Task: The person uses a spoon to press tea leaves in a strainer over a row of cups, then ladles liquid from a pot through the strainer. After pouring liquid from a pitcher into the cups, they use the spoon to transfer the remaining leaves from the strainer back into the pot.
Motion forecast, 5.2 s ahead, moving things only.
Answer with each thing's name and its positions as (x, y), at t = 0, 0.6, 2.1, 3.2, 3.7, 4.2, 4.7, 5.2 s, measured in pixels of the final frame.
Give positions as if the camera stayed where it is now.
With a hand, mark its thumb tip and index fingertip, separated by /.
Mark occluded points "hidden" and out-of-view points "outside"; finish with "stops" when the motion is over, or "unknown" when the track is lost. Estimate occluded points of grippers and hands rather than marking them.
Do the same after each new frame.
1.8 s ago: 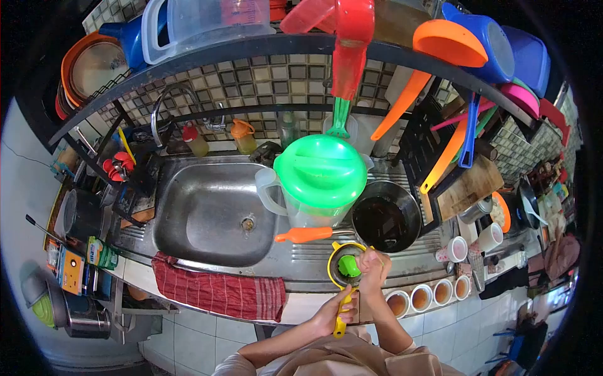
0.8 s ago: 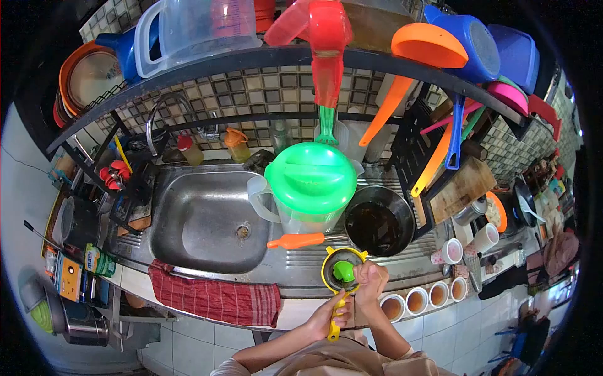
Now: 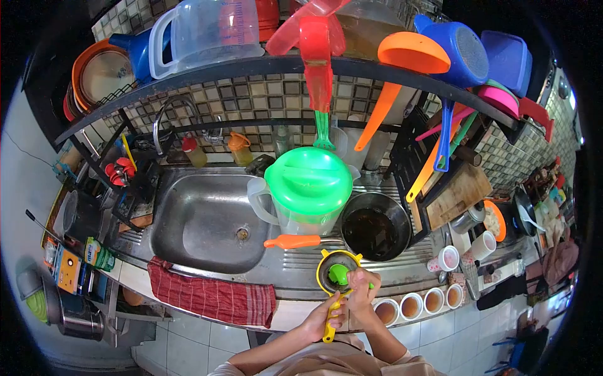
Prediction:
green plastic spoon: (345, 276) (345, 276) (361, 265) (346, 275) stops
right hand: (358, 274)/(357, 288) (344, 278)/(350, 272) (392, 291)/(381, 299) (346, 316)/(341, 311) (345, 317)/(338, 314) (370, 315)/(371, 315) (361, 317)/(356, 317) (369, 310)/(370, 311)

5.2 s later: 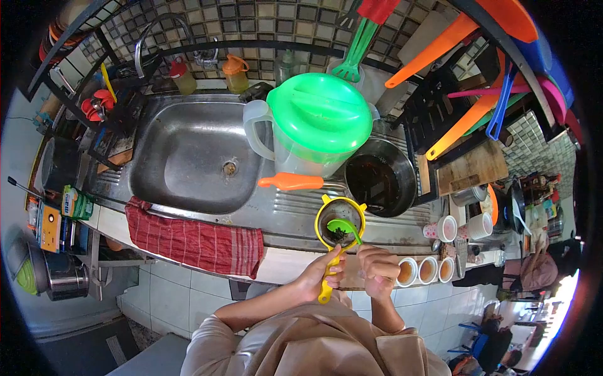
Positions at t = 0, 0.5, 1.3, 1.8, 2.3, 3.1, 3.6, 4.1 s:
green plastic spoon: (355, 235) (364, 230) (356, 229) (348, 231) (346, 229) (356, 234) (349, 238) (344, 239)
right hand: (379, 279)/(374, 277) (401, 269)/(392, 272) (395, 244)/(389, 254) (371, 252)/(371, 258) (362, 248)/(365, 254) (368, 282)/(364, 279) (361, 272)/(360, 273) (345, 279)/(345, 275)

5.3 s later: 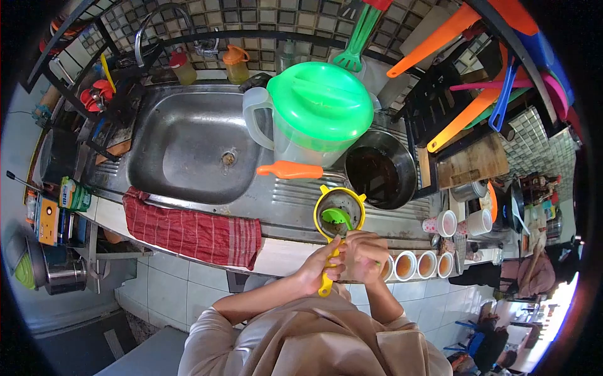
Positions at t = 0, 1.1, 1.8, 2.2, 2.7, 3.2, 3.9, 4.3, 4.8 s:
green plastic spoon: (348, 223) (358, 221) (344, 213) (344, 212) (340, 214) (338, 213) (345, 220) (350, 224) (347, 216)
right hand: (358, 263)/(352, 260) (389, 254)/(382, 258) (364, 211)/(365, 223) (366, 210)/(365, 224) (354, 214)/(361, 226) (351, 218)/(357, 227) (354, 259)/(354, 257) (387, 228)/(379, 243) (370, 198)/(369, 215)

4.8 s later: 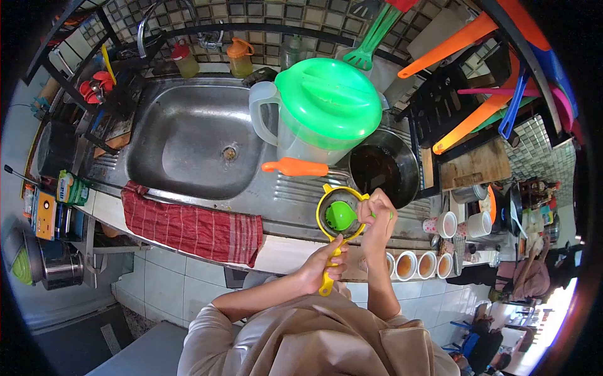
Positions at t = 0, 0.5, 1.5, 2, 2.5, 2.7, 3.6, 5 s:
right hand: (377, 198)/(375, 215) (401, 227)/(389, 240) (376, 211)/(368, 229) (367, 231)/(364, 242) (365, 227)/(360, 239) (367, 223)/(360, 237) (367, 235)/(364, 244) (386, 207)/(373, 225)

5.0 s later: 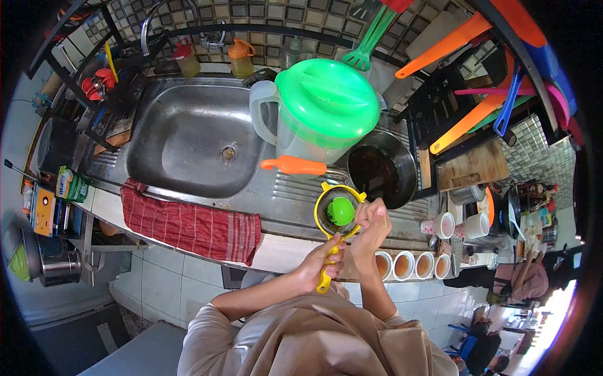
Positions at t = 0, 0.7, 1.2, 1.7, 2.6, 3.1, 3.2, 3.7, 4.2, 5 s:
right hand: (383, 205)/(370, 222) (386, 210)/(375, 228) (386, 189)/(368, 210) (384, 188)/(362, 205) (385, 202)/(366, 212) (374, 201)/(364, 202) (371, 200)/(365, 201) (373, 203)/(367, 204) (381, 207)/(360, 218) (365, 216)/(368, 211)

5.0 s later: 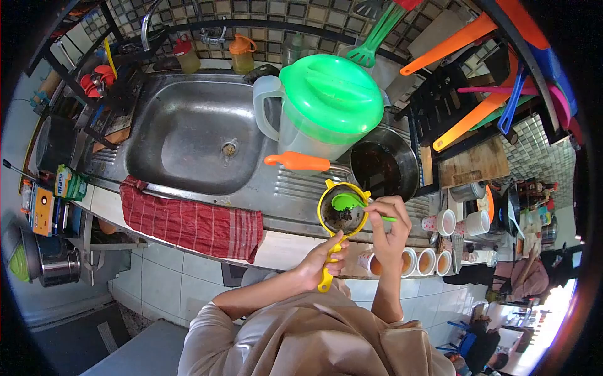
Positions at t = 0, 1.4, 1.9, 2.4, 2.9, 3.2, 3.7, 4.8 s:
green plastic spoon: (364, 207) (360, 227) (365, 224) (361, 227) (360, 227) (360, 224) (381, 217) (402, 185)
right hand: (370, 213)/(372, 207) (358, 258)/(360, 247) (373, 248)/(371, 241) (376, 249)/(370, 241) (377, 243)/(374, 239) (376, 240)/(374, 236) (404, 244)/(397, 238) (420, 191)/(413, 188)

